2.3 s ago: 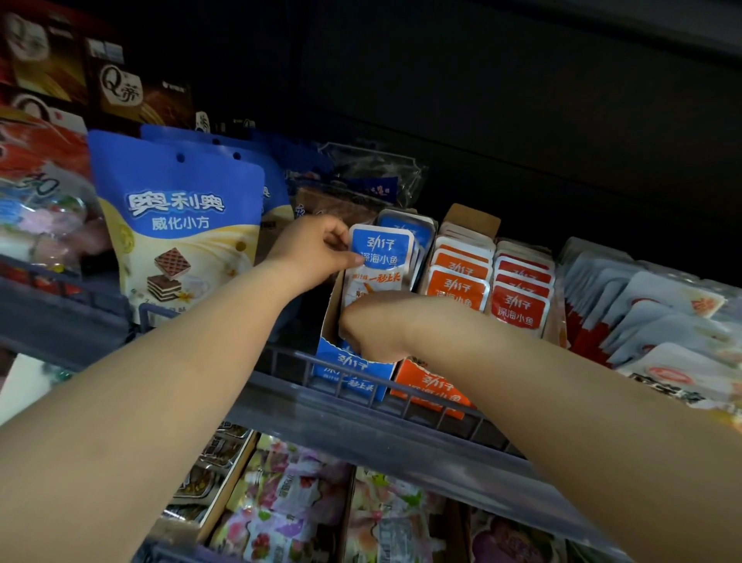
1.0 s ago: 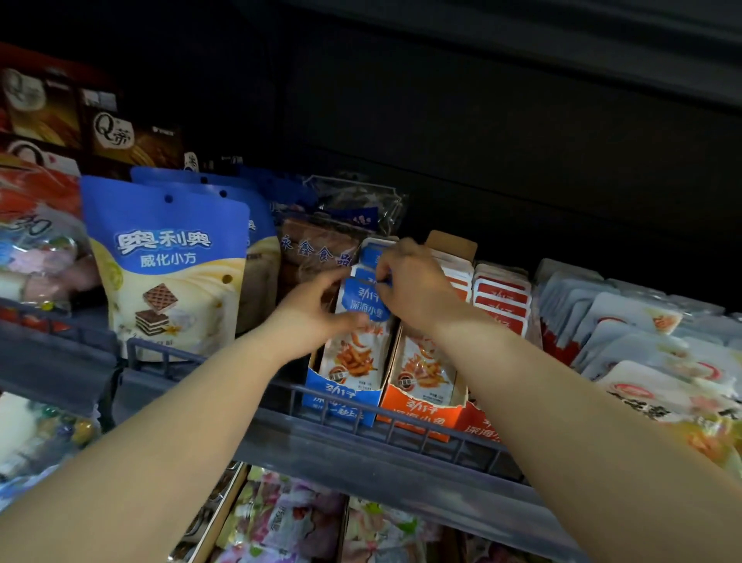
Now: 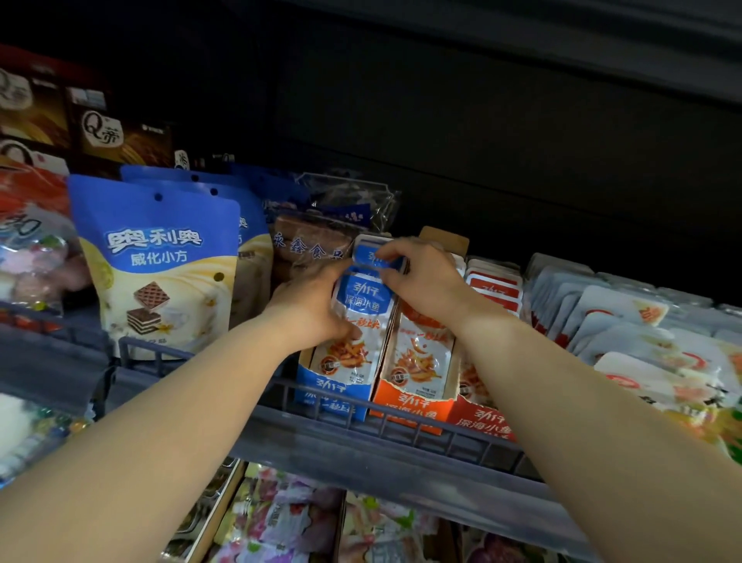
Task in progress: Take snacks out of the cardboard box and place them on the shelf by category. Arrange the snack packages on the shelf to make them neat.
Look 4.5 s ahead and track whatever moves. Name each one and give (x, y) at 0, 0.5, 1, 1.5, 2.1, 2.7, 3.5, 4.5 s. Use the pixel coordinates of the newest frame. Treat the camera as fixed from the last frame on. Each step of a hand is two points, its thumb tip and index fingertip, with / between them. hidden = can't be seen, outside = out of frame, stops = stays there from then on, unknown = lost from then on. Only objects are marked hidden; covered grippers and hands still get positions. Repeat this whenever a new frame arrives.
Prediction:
orange fish snack packets: (420, 348) (420, 348) (420, 348) (420, 348) (420, 348) (420, 348) (430, 308) (435, 312)
red konjac snack packets: (643, 385) (643, 385) (643, 385) (619, 390) (569, 358) (598, 358) (621, 373) (621, 373)
left hand: (363, 330)/(355, 254) (363, 322)/(362, 281) (391, 299)/(378, 250) (645, 401)/(594, 295) (583, 346)/(557, 309) (526, 340)/(517, 307) (409, 365)/(398, 313) (408, 390)/(400, 385)
right hand: (380, 266)/(373, 248) (432, 301)/(442, 257) (485, 264)/(478, 203) (621, 380)/(675, 315) (581, 310)/(589, 270) (607, 307)/(595, 263) (403, 366)/(385, 357) (402, 364)/(389, 354)

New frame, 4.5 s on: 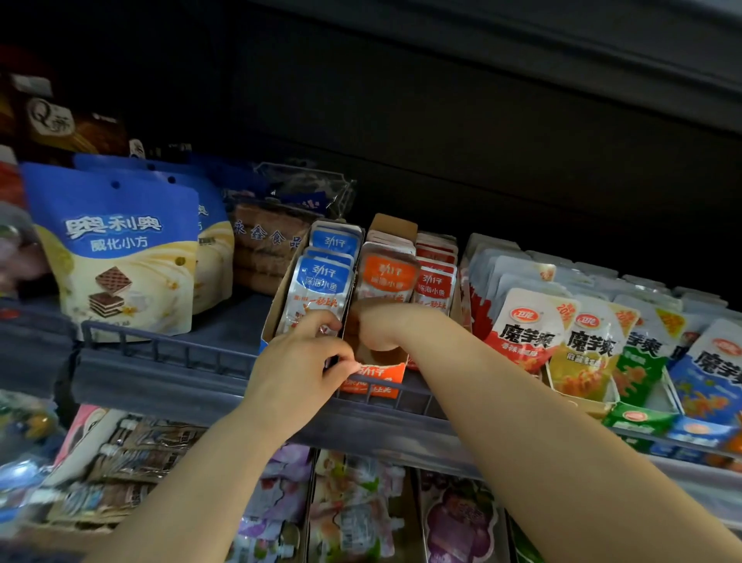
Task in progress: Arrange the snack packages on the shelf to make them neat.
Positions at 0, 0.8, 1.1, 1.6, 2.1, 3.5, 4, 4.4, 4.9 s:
orange fish snack packets: (385, 288) (374, 307) stops
yellow konjac snack packets: (591, 348) (591, 348) (591, 348) (591, 348) (591, 348) (580, 327) (572, 339) (589, 341) (589, 341)
green konjac snack packets: (645, 352) (645, 352) (645, 352) (645, 352) (645, 352) (645, 352) (645, 352) (636, 361) (634, 332)
left hand: (360, 355)/(353, 352) (360, 351)/(355, 348) (365, 351)/(362, 341) (386, 335)/(389, 322) (612, 404)/(617, 365) (542, 394)/(558, 401) (542, 397)/(560, 398) (570, 402)/(575, 392) (636, 421)/(651, 367)
right hand: (356, 335)/(346, 328) (371, 285)/(360, 239) (373, 293)/(366, 236) (440, 249)/(430, 201) (625, 337)/(628, 312) (572, 360)/(549, 361) (585, 298)/(601, 260) (640, 305)/(652, 268) (624, 383)/(598, 385)

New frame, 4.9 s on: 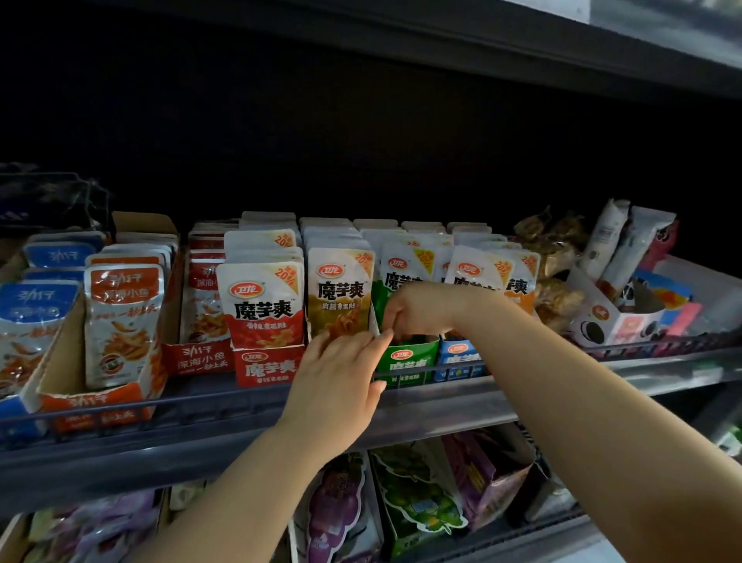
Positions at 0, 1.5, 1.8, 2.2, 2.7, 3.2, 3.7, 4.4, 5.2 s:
green konjac snack packets: (406, 274) (390, 298) (390, 295) (393, 285) stops
blue konjac snack packets: (475, 275) (475, 275) (475, 275) (460, 295) (447, 284) (446, 285) (445, 287) (453, 279) (460, 288)
left hand: (389, 361)/(397, 306) (364, 390)/(390, 360) (369, 383)/(389, 356) (396, 378)/(403, 342) (453, 348)/(470, 312) (428, 343)/(455, 320) (422, 343)/(456, 320) (428, 342)/(457, 312) (439, 351)/(452, 320)
right hand: (394, 326)/(381, 333) (381, 263)/(373, 212) (385, 263)/(382, 210) (489, 293)/(471, 313) (457, 316)/(448, 328) (456, 323)/(433, 332) (447, 322)/(438, 331) (447, 319)/(428, 322) (501, 257)/(502, 223)

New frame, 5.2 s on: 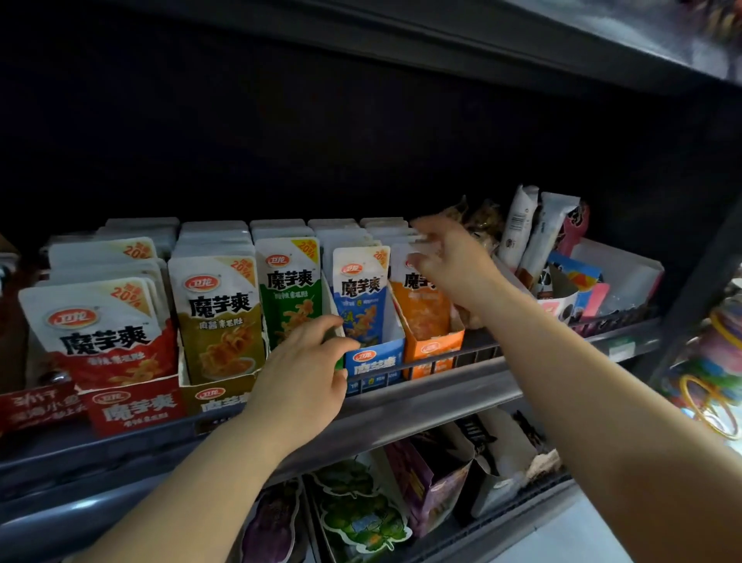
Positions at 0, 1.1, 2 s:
orange konjac snack packets: (417, 290) (412, 273) (417, 285)
left hand: (345, 362)/(361, 325) (394, 348)/(426, 312) (397, 350)/(423, 293)
right hand: (408, 252)/(408, 215) (416, 304)/(401, 315) (421, 288)/(423, 230)

